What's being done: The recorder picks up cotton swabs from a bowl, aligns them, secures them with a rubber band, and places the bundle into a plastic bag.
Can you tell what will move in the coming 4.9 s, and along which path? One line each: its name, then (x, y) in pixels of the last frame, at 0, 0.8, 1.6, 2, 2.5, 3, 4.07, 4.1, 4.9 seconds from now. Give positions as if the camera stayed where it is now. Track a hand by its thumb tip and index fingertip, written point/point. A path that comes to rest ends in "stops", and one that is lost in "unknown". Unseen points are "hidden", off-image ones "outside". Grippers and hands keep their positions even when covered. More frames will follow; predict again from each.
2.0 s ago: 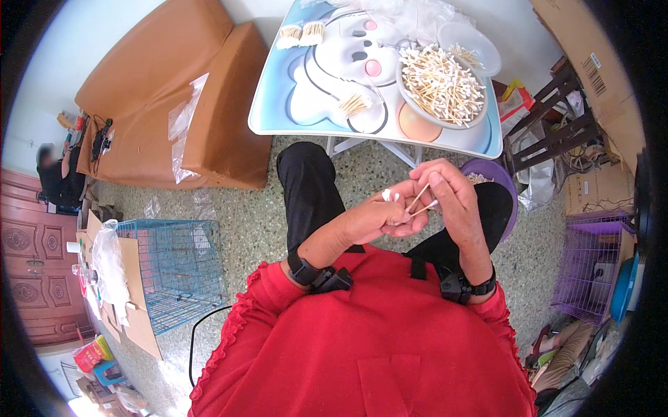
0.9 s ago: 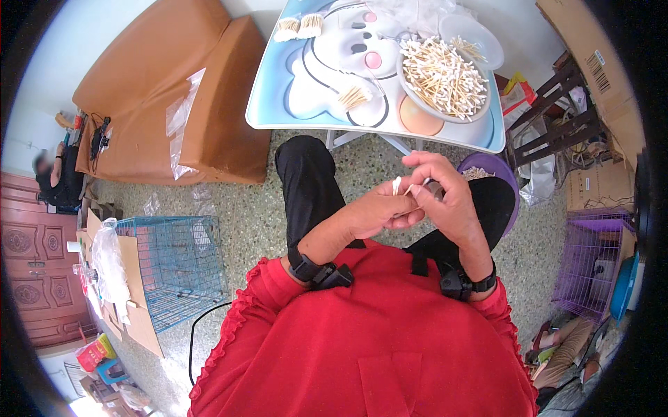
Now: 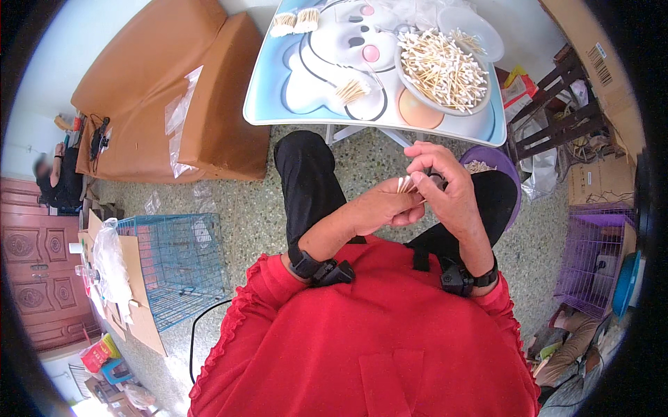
bunch of cotton swabs: (405, 186) (403, 179) (330, 171) (326, 171) (337, 171) (335, 177) (441, 93) (441, 94) (439, 109)
cotton swab: hidden hidden hidden hidden hidden hidden (486, 91) (487, 93) (484, 106)
left hand: (423, 194)/(421, 203) (421, 189)/(426, 194) (343, 169)/(360, 178) (336, 169)/(356, 179) (348, 171)/(362, 179) (347, 175)/(360, 185) (472, 95)/(467, 97) (473, 97)/(467, 98) (470, 106)/(464, 97)
right hand: (419, 177)/(419, 170) (424, 165)/(412, 154) (442, 159)/(440, 146) (463, 102)/(463, 80) (453, 84)/(452, 73) (456, 82)/(456, 77) (511, 107)/(518, 101) (512, 108)/(519, 101) (502, 116)/(511, 107)

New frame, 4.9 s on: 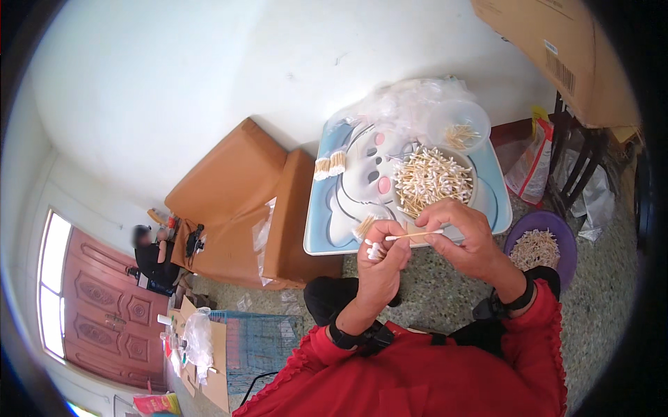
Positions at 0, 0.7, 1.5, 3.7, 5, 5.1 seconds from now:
bunch of cotton swabs: (376, 251) (366, 249) (373, 244) (386, 238) (378, 247) (378, 247)
cotton swab: (413, 235) (397, 234) (408, 231) (416, 224) (406, 230) (406, 230)
left hand: (406, 237)/(400, 233) (395, 236)/(386, 231) (399, 234)/(389, 229) (411, 227)/(403, 223) (403, 235)/(396, 229) (404, 235)/(396, 229)
right hand: (431, 236)/(433, 227) (434, 244)/(433, 238) (480, 272)/(485, 269) unknown

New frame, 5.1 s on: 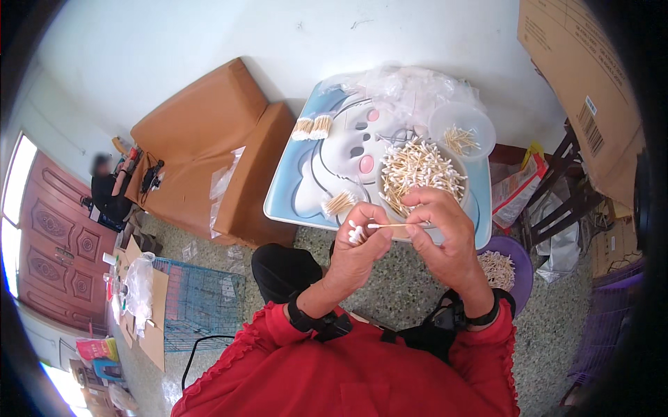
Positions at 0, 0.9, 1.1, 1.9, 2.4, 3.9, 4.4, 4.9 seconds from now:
bunch of cotton swabs: (357, 235) (379, 239) (384, 244) (336, 210) (348, 221) (353, 222) (351, 226) (350, 227)
left hand: (389, 229)/(382, 220) (404, 241)/(408, 244) (405, 248)/(415, 258) (353, 205)/(363, 209) (364, 215)/(371, 218) (378, 220)/(378, 220) (378, 223)/(375, 220) (379, 225)/(373, 220)
right hand: (412, 228)/(416, 221) (413, 223)/(410, 204) (412, 228)/(402, 212) (424, 214)/(424, 197) (426, 202)/(423, 193) (416, 218)/(420, 212) (408, 225)/(412, 215) unknown

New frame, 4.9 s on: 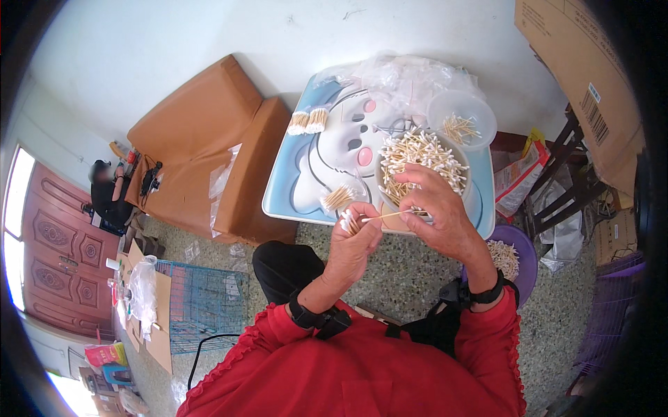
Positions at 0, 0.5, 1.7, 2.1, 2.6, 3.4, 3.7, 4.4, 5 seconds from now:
bunch of cotton swabs: (350, 223) (350, 221) (353, 224) (357, 224) (371, 226) (366, 221) (368, 222) stops
left hand: (379, 220)/(373, 214) (379, 218)/(373, 213) (382, 221)/(377, 218) (382, 222)/(380, 220) (389, 226)/(396, 228) (381, 217)/(390, 219) (383, 221)/(392, 224) (384, 228)/(393, 233) (387, 226)/(395, 231)

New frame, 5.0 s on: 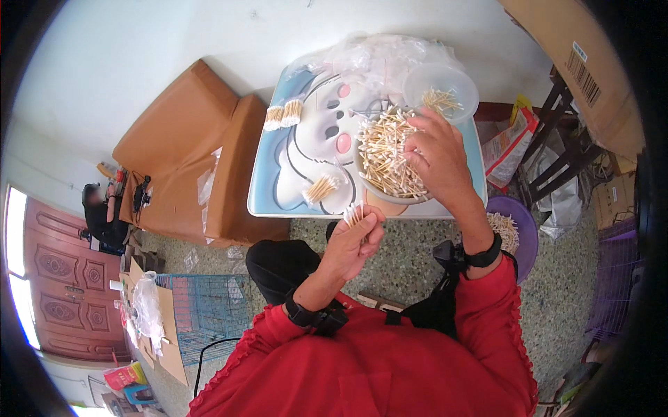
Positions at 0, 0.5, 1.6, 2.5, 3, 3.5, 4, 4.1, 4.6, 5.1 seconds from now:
bunch of cotton swabs: (354, 216) (341, 213) (332, 213) (330, 210) (331, 210) (333, 211) (338, 210) (338, 210) (346, 211) (351, 213)
left hand: (371, 214)/(381, 218) (360, 209)/(367, 208) (354, 209)/(354, 207) (353, 207)/(349, 203) (354, 208)/(351, 202) (354, 208)/(352, 205) (356, 208)/(355, 208) (356, 207)/(356, 208) (364, 210)/(364, 209) (367, 211)/(367, 215)
right hand: (411, 154)/(414, 151) (389, 186)/(394, 181) (383, 195)/(384, 189) (383, 197)/(384, 190) (383, 196)/(383, 187) (385, 198)/(385, 192) (384, 197)/(384, 189) (384, 197)/(383, 188) stops

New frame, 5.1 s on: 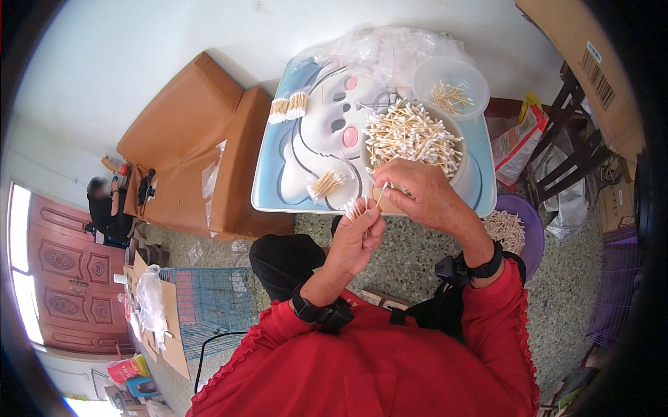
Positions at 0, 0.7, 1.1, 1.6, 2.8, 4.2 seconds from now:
bunch of cotton swabs: (357, 210) (365, 213) (369, 215) (373, 220) (375, 225) (363, 212)
left hand: (374, 208)/(374, 212) (379, 211)/(389, 217) (385, 214)/(392, 218) (389, 224)/(396, 226) (392, 223)/(398, 231) (375, 209)/(387, 207)
right hand: (390, 192)/(387, 183) (387, 206)/(386, 197) (386, 208)/(378, 195) (387, 216)/(379, 208) (388, 222)/(383, 213) (433, 149)/(433, 143)

